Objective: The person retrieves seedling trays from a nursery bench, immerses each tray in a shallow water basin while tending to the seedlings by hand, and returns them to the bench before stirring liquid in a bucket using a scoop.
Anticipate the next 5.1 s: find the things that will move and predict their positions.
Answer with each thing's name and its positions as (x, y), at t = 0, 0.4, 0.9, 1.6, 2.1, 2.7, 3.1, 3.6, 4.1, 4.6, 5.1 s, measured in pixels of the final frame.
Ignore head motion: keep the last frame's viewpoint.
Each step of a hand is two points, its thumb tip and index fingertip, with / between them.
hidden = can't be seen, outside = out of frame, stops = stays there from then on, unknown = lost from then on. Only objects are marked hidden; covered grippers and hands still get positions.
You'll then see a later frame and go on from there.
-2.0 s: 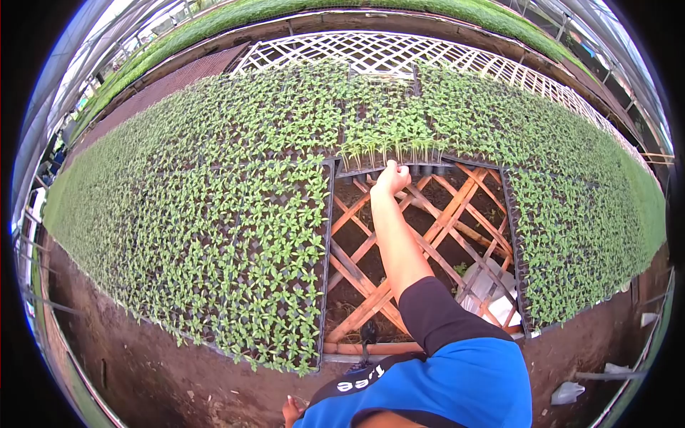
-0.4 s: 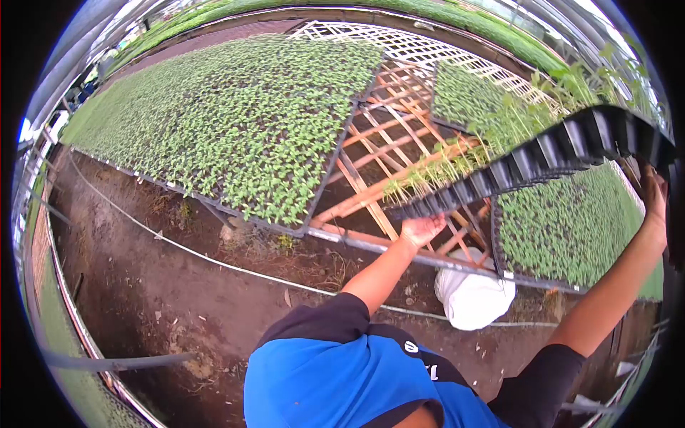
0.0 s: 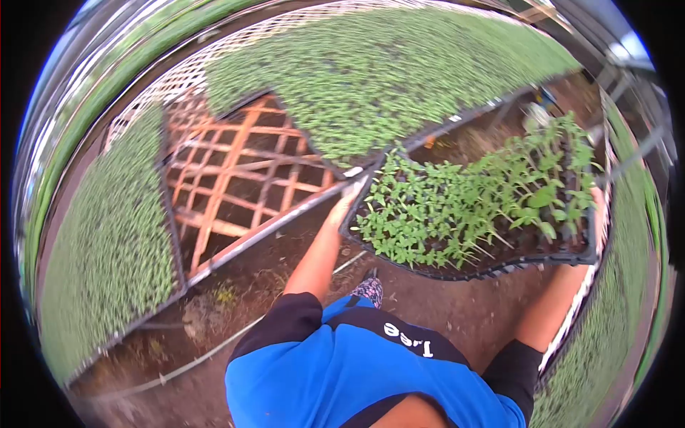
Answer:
black seedling tray: (471, 212) (508, 218) (549, 179) (567, 128) (586, 120) (587, 102) (590, 101) (585, 98) (580, 96) (569, 106) (561, 114)
left hand: (359, 188)/(370, 190) (466, 190)/(459, 182) (522, 154)/(520, 150) (547, 113)/(546, 111) (572, 108)/(572, 106) (575, 92)/(574, 90) (579, 90)/(579, 89) (577, 90)/(576, 89) (572, 89)/(571, 88) (561, 99)/(561, 98) (552, 103)/(552, 102)
right hand: (586, 179)/(571, 173) (559, 221)/(560, 221) (577, 204)/(578, 204) (584, 142)/(585, 142) (599, 134)/(600, 134) (599, 113)/(599, 114) (601, 112)/(601, 112) (594, 107)/(594, 108) (587, 104)/(588, 104) (576, 115)/(577, 116) (571, 126)/(572, 126)

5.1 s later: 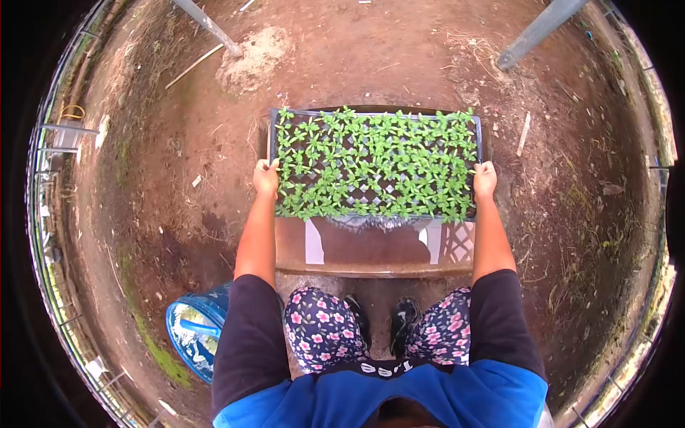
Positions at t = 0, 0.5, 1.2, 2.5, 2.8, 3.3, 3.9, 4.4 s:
left hand: (277, 160)/(273, 167) (281, 170)/(269, 164) (376, 209)/(370, 193) (374, 212)/(371, 194) (374, 212)/(371, 195) (370, 215)/(367, 198) (368, 214)/(365, 198) (363, 205)/(358, 188)
right hand: (476, 164)/(479, 170) (480, 167)/(478, 163) (395, 198)/(394, 192) (392, 204)/(391, 196) (391, 206)/(391, 198) (388, 205)/(389, 199) (386, 204)/(384, 198) (395, 198)/(393, 190)

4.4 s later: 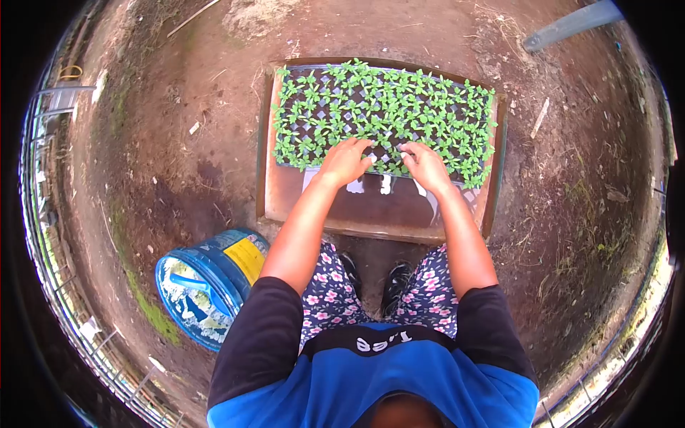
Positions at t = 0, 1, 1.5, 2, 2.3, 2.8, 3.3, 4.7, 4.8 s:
black seedling tray: (384, 122) (384, 121) (392, 121) hidden hidden outside outside outside outside
left hand: (371, 160)/(368, 142) (263, 102)/(272, 114) (303, 115)/(293, 116) unknown
right hand: (406, 156)/(405, 149) (491, 132)/(489, 138) (485, 126)/(486, 130) unknown

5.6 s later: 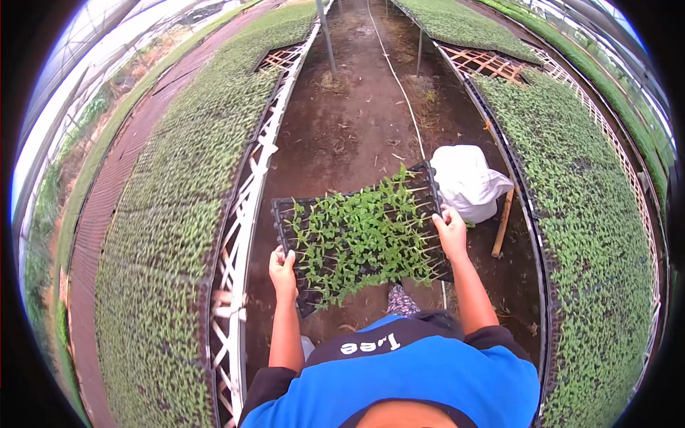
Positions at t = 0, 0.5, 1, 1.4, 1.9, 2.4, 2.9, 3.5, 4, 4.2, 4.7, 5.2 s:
black seedling tray: (362, 239) (351, 115) (390, 46) (459, 35) (481, 63) (488, 73) stops
black seedling tray: (469, 36) (469, 36) (469, 36) (469, 36) (469, 36) (469, 36) (469, 36) (469, 36) (469, 36) (447, 39) (453, 37) (453, 52)
left hand: (292, 252)/(286, 261) (301, 124)/(298, 128) (360, 43)/(356, 43) (429, 30)/(425, 31) (448, 55)/(444, 55) (454, 61)/(453, 61) (454, 64)/(453, 66) (401, 30)/(402, 32) (403, 19)/(404, 21) (413, 15)/(413, 17) (455, 13)/(456, 16) (479, 42)/(481, 48)
right hand: (435, 217)/(441, 211) (389, 92)/(398, 95) (423, 40)/(427, 42) (485, 23)/(490, 25) (514, 59)/(517, 60) (526, 73)/(527, 75) (509, 54)/(510, 55) (411, 28)/(410, 30) (427, 34)/(424, 35) (426, 33)/(425, 34) (433, 24)/(433, 26) (430, 29)/(431, 30)

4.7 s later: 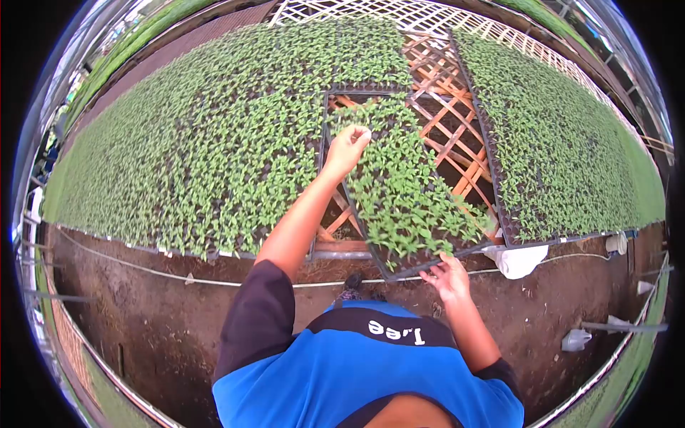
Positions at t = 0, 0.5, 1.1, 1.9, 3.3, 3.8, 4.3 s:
black seedling tray: (398, 187) (416, 203) (441, 212) (559, 354) (640, 283) (646, 271) (655, 265)
left hand: (369, 135)/(367, 135) (367, 112)/(368, 116) (409, 134)/(401, 128) (565, 313)/(564, 310) (641, 261)/(641, 260) (649, 254)/(648, 252) (655, 249)/(654, 248)
right hand: (444, 255)/(444, 256) (477, 275)/(476, 271) (516, 284)/(516, 290) (554, 393)/(551, 396) (643, 304)/(642, 307) (650, 288)/(649, 290) (657, 281)/(657, 282)

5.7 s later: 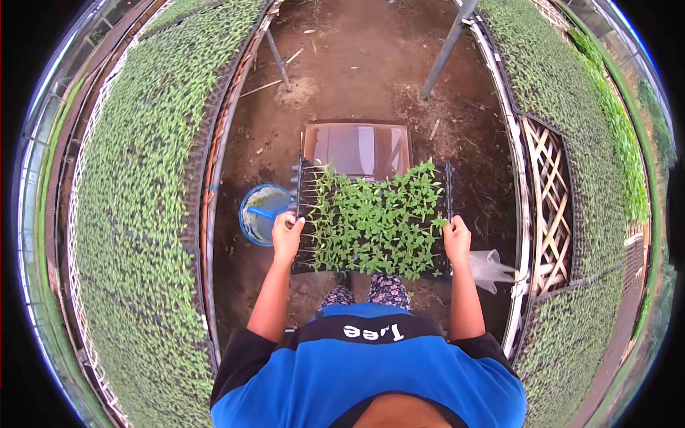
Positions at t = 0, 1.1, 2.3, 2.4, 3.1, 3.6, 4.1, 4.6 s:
black seedling tray: (372, 223) (355, 138) stops
left hand: (301, 219)/(293, 222) (311, 140)/(308, 141) (353, 147)/(351, 145) stops
right hand: (448, 223)/(454, 231) (399, 138)/(401, 138) (364, 147)/(364, 146) stops

